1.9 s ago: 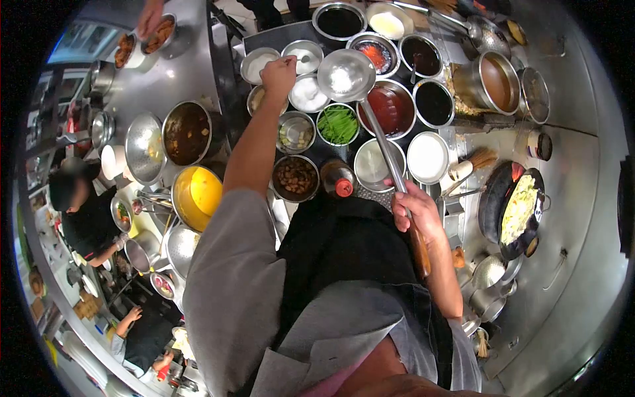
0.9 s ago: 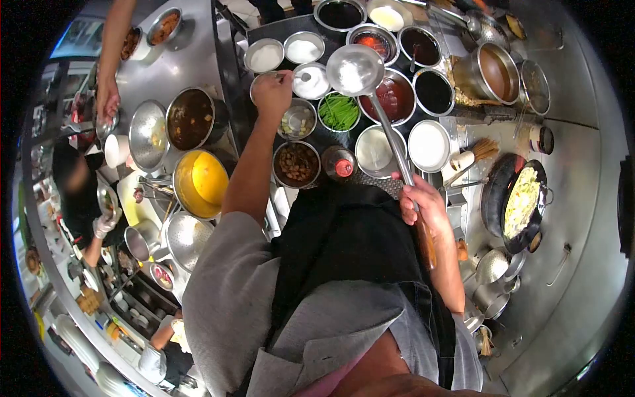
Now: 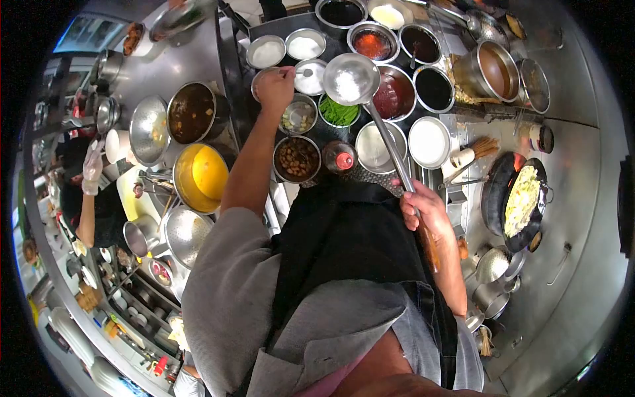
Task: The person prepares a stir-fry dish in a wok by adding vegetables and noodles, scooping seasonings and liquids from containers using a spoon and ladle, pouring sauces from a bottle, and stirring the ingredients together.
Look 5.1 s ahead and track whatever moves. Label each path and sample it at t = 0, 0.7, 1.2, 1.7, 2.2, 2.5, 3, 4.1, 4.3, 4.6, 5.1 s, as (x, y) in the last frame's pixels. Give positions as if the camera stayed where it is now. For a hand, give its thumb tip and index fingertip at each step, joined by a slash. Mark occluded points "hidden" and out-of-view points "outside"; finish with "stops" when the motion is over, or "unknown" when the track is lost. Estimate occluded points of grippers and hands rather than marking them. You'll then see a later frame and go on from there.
long steel ladle with wooden handle: (382, 129) (383, 133) (387, 137) (387, 139) (370, 138) (373, 141) (372, 143) (385, 158) (390, 165) (395, 178) (355, 134)
small metal seasoning spoon: (300, 72) (305, 72) (301, 74) (299, 74) (262, 85) (268, 89) (264, 90) (272, 88) (276, 92) (270, 93) (261, 90)
left hand: (292, 70)/(291, 71) (283, 71)/(286, 72) (289, 72)/(292, 74) (287, 73)/(287, 73) (253, 87)/(253, 87) (264, 92)/(264, 91) (253, 94)/(254, 93) (267, 91)/(266, 89) (271, 94)/(270, 93) (259, 95)/(261, 93) (250, 96)/(251, 94)
right hand: (407, 195)/(396, 182) (407, 199)/(397, 187) (409, 208)/(399, 196) (409, 209)/(399, 196) (400, 205)/(389, 193) (403, 209)/(391, 197) (401, 207)/(390, 195) (405, 202)/(394, 189) (405, 203)/(394, 191) (404, 204)/(392, 191) (390, 190)/(377, 180)

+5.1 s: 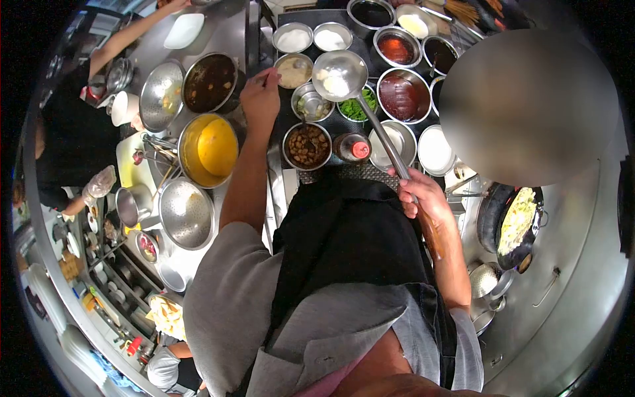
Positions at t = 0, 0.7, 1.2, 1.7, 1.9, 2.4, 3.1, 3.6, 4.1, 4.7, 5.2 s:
long steel ladle with wooden handle: (376, 124) (384, 127) (380, 123) (474, 184) (520, 255) (515, 266) (513, 281) (510, 271) (519, 277) (516, 268) (515, 265)
small metal seasoning spoon: (287, 69) (291, 75) (297, 69) (303, 77) hidden hidden hidden hidden hidden hidden hidden
sauce bottle with red cap: (351, 148) (351, 148) (351, 148) (351, 148) (351, 148) (353, 150) (363, 162) (479, 217) (541, 218) (543, 210) (551, 204)
left hand: (276, 73)/(276, 72) (279, 75)/(281, 75) (275, 71)/(278, 71) (308, 99)/(310, 85) (303, 99)/(306, 85) (339, 162)/(323, 141) (371, 151)/(342, 144) (470, 213)/(483, 180) (536, 226)/(546, 210) (540, 213)/(547, 212) (546, 207)/(554, 207)
right hand: (403, 182)/(391, 173) (410, 192)/(399, 181) (404, 184)/(393, 174) (464, 251)/(459, 233) (493, 286)/(493, 276) (503, 270)/(501, 271) (499, 290)/(498, 288) (503, 276)/(501, 272) (504, 287)/(503, 284) (501, 279)/(499, 274) (501, 273)/(501, 271)

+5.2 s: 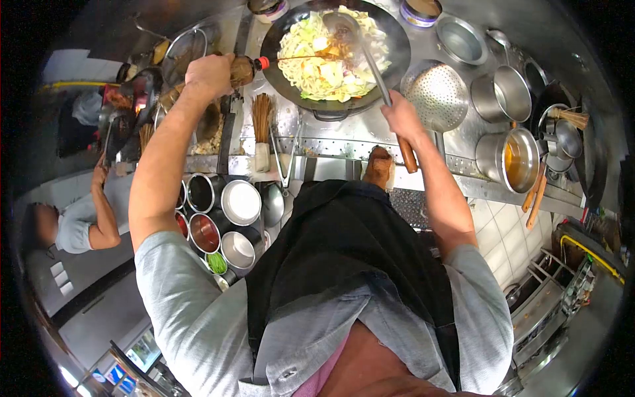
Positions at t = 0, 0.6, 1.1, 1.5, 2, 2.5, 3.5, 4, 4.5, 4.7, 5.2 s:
long steel ladle with wooden handle: (375, 71) (382, 98) (381, 54) (369, 80) (359, 117) (393, 77) (412, 90) (317, 159) (210, 222) (205, 222) (203, 229)
sauce bottle with red cap: (224, 73) (222, 73) (231, 73) (213, 74) (214, 86) (238, 72) (240, 147) (260, 282) (237, 287) stops
left hand: (226, 86)/(227, 62) (222, 87)/(218, 63) (227, 83)/(230, 60) (210, 85)/(210, 60) (211, 101)/(209, 75) (233, 82)/(238, 62) (257, 157)/(215, 158) (261, 280)/(248, 294) (235, 286)/(225, 298) (237, 285)/(227, 293) (240, 285)/(229, 290)
right hand: (384, 106)/(386, 99) (392, 132)/(389, 129) (389, 84)/(392, 81) (385, 115)/(383, 108) (394, 169)/(392, 150) (401, 116)/(406, 105) (416, 107)/(417, 92) (379, 200)/(365, 185) (242, 239)/(236, 226) (231, 239)/(228, 229) (225, 246)/(224, 238)

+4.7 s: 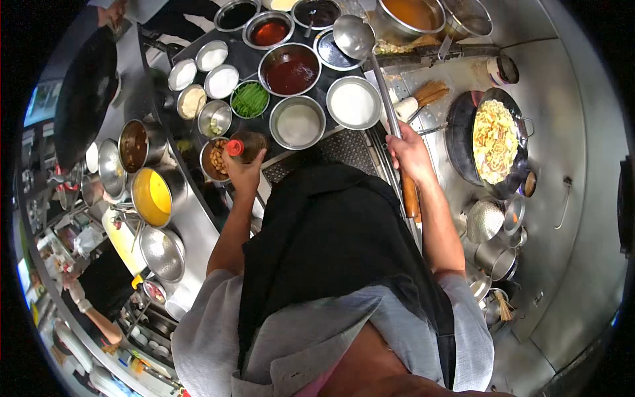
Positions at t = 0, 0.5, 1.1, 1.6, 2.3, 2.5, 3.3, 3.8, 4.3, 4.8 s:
long steel ladle with wooden handle: (383, 91) (369, 89) (377, 86) (382, 88) (509, 185) (511, 190) (507, 188) (317, 101) stops
left hand: (263, 150)/(236, 142) (262, 154)/(237, 141) (262, 155)/(237, 142) (263, 154)/(238, 142) (268, 186)/(268, 180) (289, 186)/(288, 183) (445, 211)/(449, 197) (302, 164)/(298, 133) (301, 152)/(298, 126) (305, 153)/(305, 128)
right hand: (388, 138)/(385, 124) (374, 131)/(370, 121) (384, 132)/(379, 119) (399, 131)/(386, 118) (493, 213)/(492, 201) (495, 208)/(497, 202) (475, 195)/(476, 183) (390, 224)/(396, 216) (378, 244)/(383, 240) (386, 237)/(390, 233)

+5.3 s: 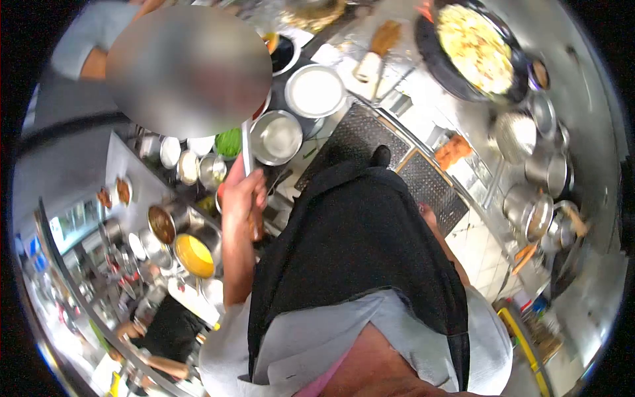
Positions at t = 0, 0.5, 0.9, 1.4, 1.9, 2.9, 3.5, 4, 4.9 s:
long steel ladle with wooden handle: (246, 139) (462, 61) (481, 35) (481, 65) (481, 38) (458, 9) (479, 65) (494, 106) (368, 109)
left hand: (261, 170)/(253, 148) (441, 117)/(441, 85) (462, 59)/(462, 36) (466, 73)/(467, 74) (461, 57)/(464, 46) (427, 28)/(436, 11) (459, 86)/(467, 72) (455, 130)/(472, 106) (350, 179)/(349, 129)
right hand: (415, 210)/(418, 203) (433, 212)/(437, 208) (442, 231)/(444, 227) (467, 189)/(473, 184) (469, 80)/(469, 78) (469, 155)/(472, 148) (449, 216)/(451, 212) (440, 240)/(441, 235) (429, 214)/(428, 213)

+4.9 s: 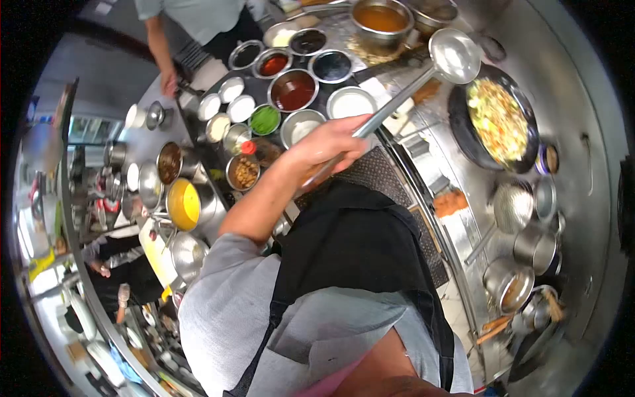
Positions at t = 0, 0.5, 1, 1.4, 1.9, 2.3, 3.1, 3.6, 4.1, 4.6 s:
long steel ladle with wooden handle: (395, 104) (219, 95) (221, 83) (221, 81) (237, 62) (461, 85) (503, 114) (475, 112) (489, 92) (498, 118)
left hand: (366, 147)/(376, 119) (220, 131)/(220, 112) (225, 109)/(224, 97) (225, 106)/(227, 95) (231, 101)/(230, 87) (429, 123)/(431, 97) (475, 84)/(492, 96) (432, 97)/(451, 92) (459, 105)/(467, 91) (483, 123)/(481, 120)
right hand: (412, 258)/(412, 258) (405, 232)/(404, 236) (397, 233)/(398, 236) (396, 233)/(396, 235) (402, 242)/(402, 242) (423, 264)/(424, 261) (420, 273)/(421, 272) (433, 238)/(436, 237) (416, 263)/(417, 263) (420, 263)/(420, 262)

